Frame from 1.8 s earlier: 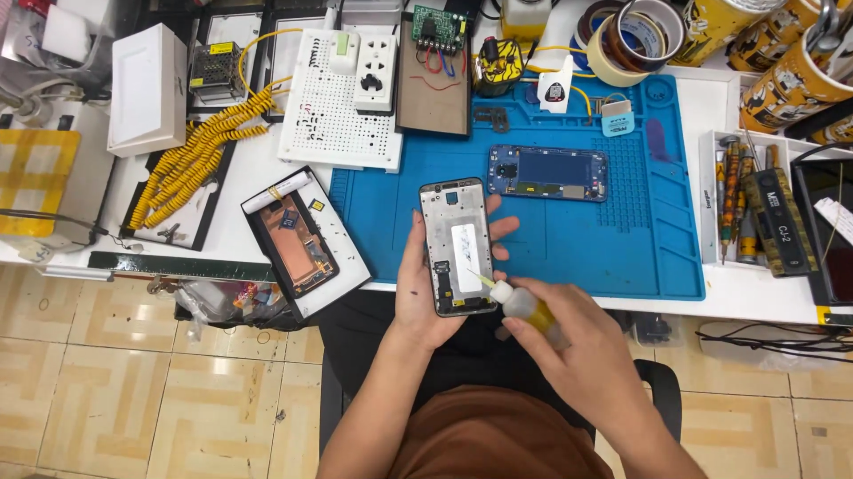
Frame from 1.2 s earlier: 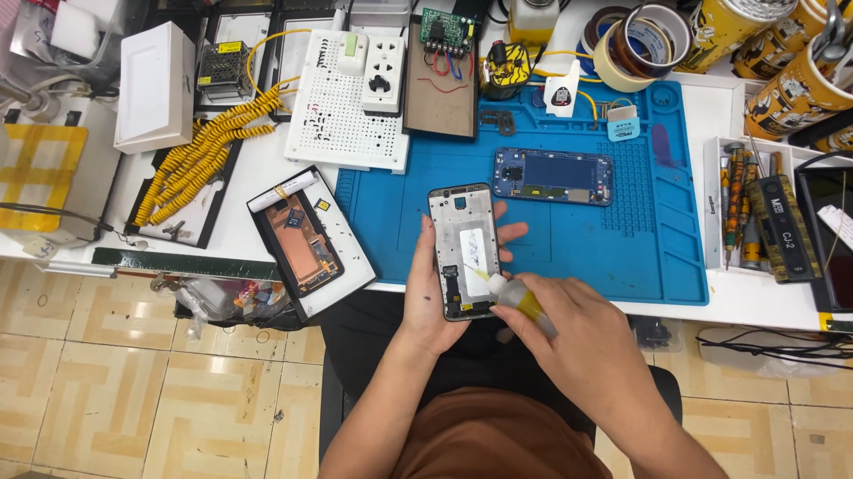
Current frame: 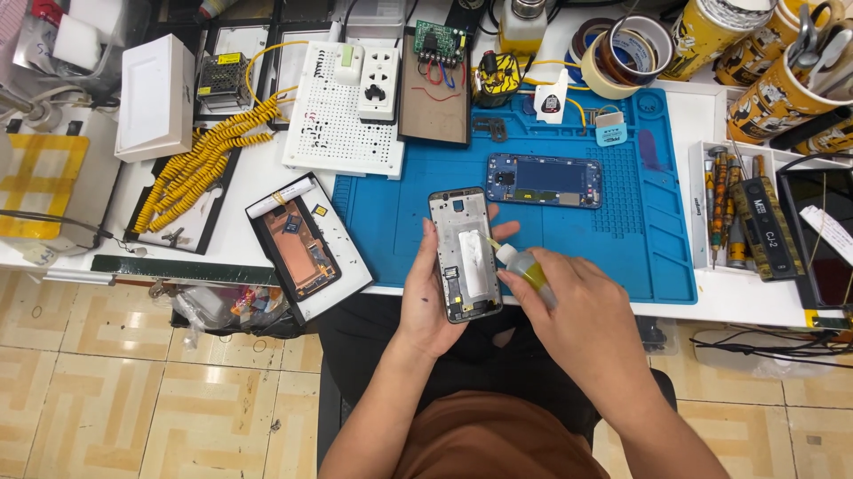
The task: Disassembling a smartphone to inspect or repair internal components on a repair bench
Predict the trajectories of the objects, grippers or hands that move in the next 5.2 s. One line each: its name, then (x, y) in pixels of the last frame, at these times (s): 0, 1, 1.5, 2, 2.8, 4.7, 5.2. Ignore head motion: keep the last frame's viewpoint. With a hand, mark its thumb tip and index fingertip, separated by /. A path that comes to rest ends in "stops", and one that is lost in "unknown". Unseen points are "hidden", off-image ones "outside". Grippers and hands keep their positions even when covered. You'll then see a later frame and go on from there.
smartphone chassis with circuit board: (465, 254) (460, 252) (459, 258) (447, 255) (505, 261) hidden (486, 252)
white and silver phone battery: (472, 263) (468, 260) (466, 263) (477, 267) (497, 274) hidden (474, 247)
small squeeze bottle with needle tip: (528, 271) (531, 323) (546, 311) (637, 220) (623, 221) stops
black and yellow electric rotary tool: (766, 229) (766, 229) (766, 229) (766, 229) (766, 229) outside hidden
left hand: (428, 222)/(483, 198) (422, 220)/(489, 204) (429, 230)/(479, 211) (421, 229)/(455, 201) (496, 261)/(467, 204) unknown
right hand: (505, 285)/(532, 252) (511, 337)/(528, 300) (529, 321)/(533, 282) (623, 226)/(656, 203) (531, 287)/(529, 262) outside unknown

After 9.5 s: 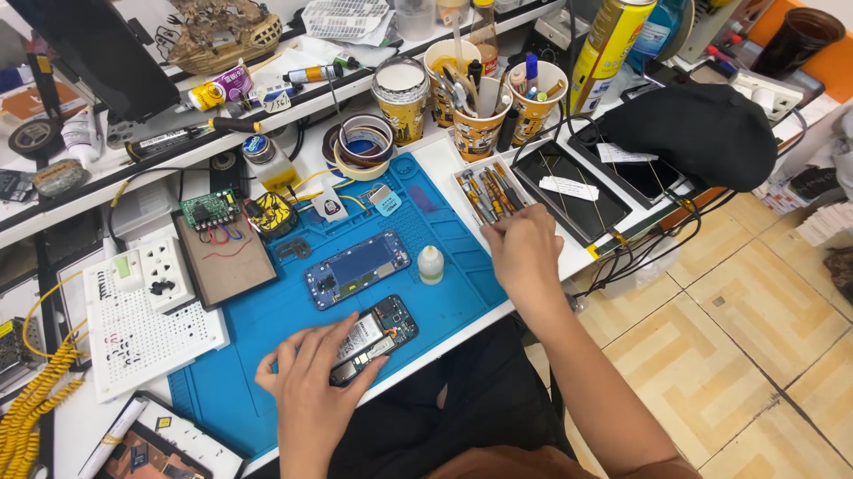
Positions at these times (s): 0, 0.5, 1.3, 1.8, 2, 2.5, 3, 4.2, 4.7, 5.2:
smartphone chassis with circuit board: (365, 341) (368, 341) (356, 339) (363, 343) (368, 344) (368, 341) (304, 352) (335, 352) (332, 346) (330, 343)
white and silver phone battery: (356, 337) (359, 337) (346, 338) (352, 343) (357, 344) (362, 339) (315, 361) (345, 354) (344, 347) (340, 343)
yellow-handled flat pry tool: hidden hidden hidden hidden hidden (491, 183) (570, 226) (415, 328) (411, 326) (396, 337)
left hand: (382, 363)/(356, 317) (384, 362)/(356, 317) (366, 371)/(338, 330) (364, 377)/(336, 331) (371, 376)/(344, 329) (380, 353)/(353, 317) (299, 359)/(274, 346) (350, 374)/(335, 332) (350, 372)/(332, 333) (348, 366)/(328, 331)
right hand: (483, 231)/(492, 232) (477, 230)/(487, 230) (486, 226)/(490, 223) (498, 224)/(497, 220) (495, 224)/(495, 219) (508, 202)/(502, 194) (549, 237)/(566, 222) (400, 350)/(393, 337) (393, 342)/(389, 335) (378, 357)/(373, 343)

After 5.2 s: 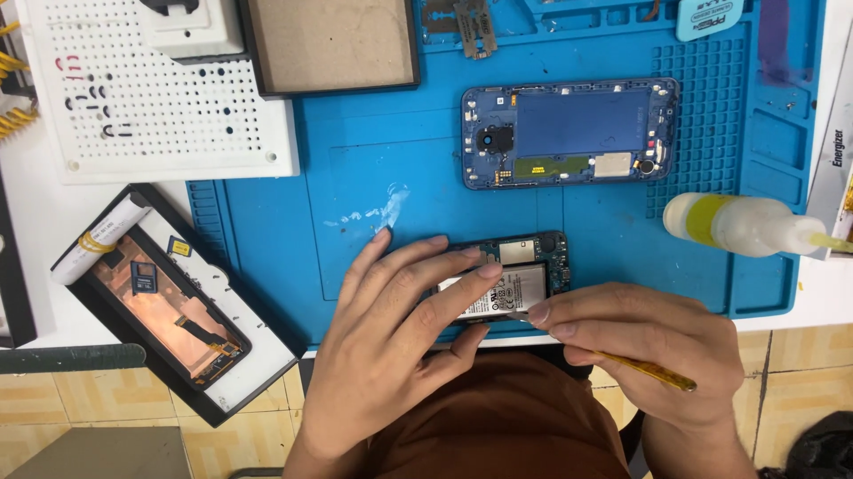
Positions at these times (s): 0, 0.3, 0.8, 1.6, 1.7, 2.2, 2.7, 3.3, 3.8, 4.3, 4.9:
smartphone chassis with circuit board: (477, 279) (477, 279) (477, 284) (485, 304) (484, 304) (479, 296) stops
white and silver phone battery: (496, 291) (496, 292) (496, 298) (513, 316) (509, 314) (512, 304) (518, 307) (516, 306) (513, 305) (513, 304) (516, 297)
yellow-handled flat pry tool: (613, 355) (611, 358) (567, 378) (511, 383) (519, 395) (530, 416) (529, 415) (535, 332) (512, 391) (508, 390) (531, 455)
left hand: (487, 322)/(491, 272) (486, 325)/(489, 276) (488, 328)/(491, 276) (482, 348)/(500, 299) (479, 343)/(499, 302) (481, 329)/(495, 293) (482, 327)/(500, 297) (488, 335)/(487, 309) (482, 332)/(497, 285) (484, 329)/(485, 300) (480, 319)/(484, 289)
right hand: (559, 360)/(558, 329) (556, 361)/(554, 331) (536, 359)/(522, 336) (533, 353)/(514, 367) (525, 364)/(516, 372) (514, 388)/(518, 375) (518, 401)/(520, 385) (520, 358)/(521, 369) (553, 371)/(522, 380) (549, 371)/(516, 377) (534, 407)/(514, 380)

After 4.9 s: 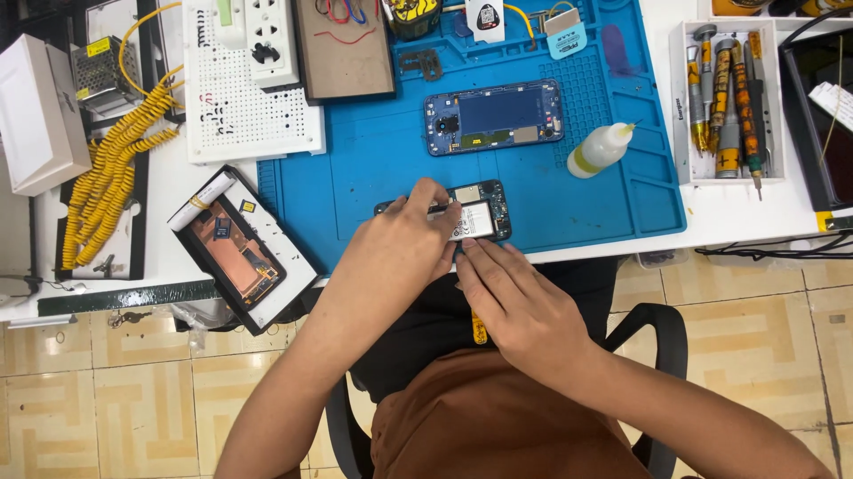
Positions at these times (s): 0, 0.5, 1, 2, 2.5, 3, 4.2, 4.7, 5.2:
white and silver phone battery: (468, 221) (472, 221) (459, 212) (438, 181) (374, 176) (89, 277) outside hidden hidden
yellow-handled flat pry tool: (477, 317) (474, 314) (477, 313) (487, 305) (582, 274) (791, 298) hidden hidden hidden
left hand: (445, 241)/(444, 215) (439, 249)/(452, 214) (442, 229)/(453, 202) (420, 195)/(430, 176) (357, 189)/(384, 170) (113, 295)/(139, 250) outside outside (236, 180)/(201, 99)
right hand: (477, 279)/(460, 259) (454, 301)/(459, 259) (456, 299)/(463, 262) (471, 298)/(466, 259) (610, 270)/(544, 262) outside/(751, 278) (767, 137)/(778, 116) (757, 142)/(769, 126) (529, 285)/(524, 254)

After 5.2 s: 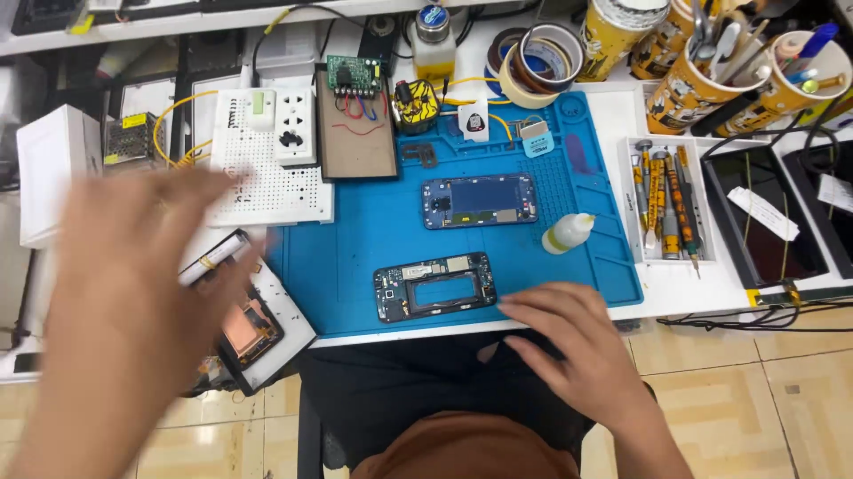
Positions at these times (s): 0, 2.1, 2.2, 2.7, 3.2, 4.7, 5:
smartphone chassis with circuit board: (435, 286) (434, 281) (435, 281) (441, 274) (403, 283) (403, 288) (417, 290)
black and yellow electric rotary tool: hidden (765, 363) (658, 357) (546, 268) (494, 300) (478, 362) (510, 324)
left hand: (267, 238)/(252, 173) (394, 329)/(406, 265) (395, 326)/(411, 266) (382, 311)/(384, 237) (340, 269)/(356, 212) (346, 271)/(371, 216) (372, 255)/(404, 210)
right hand: (511, 340)/(507, 312) (731, 364)/(746, 355) (610, 352)/(621, 338) (498, 276)/(520, 268) (460, 303)/(471, 297) (454, 363)/(432, 310) (487, 343)/(453, 284)

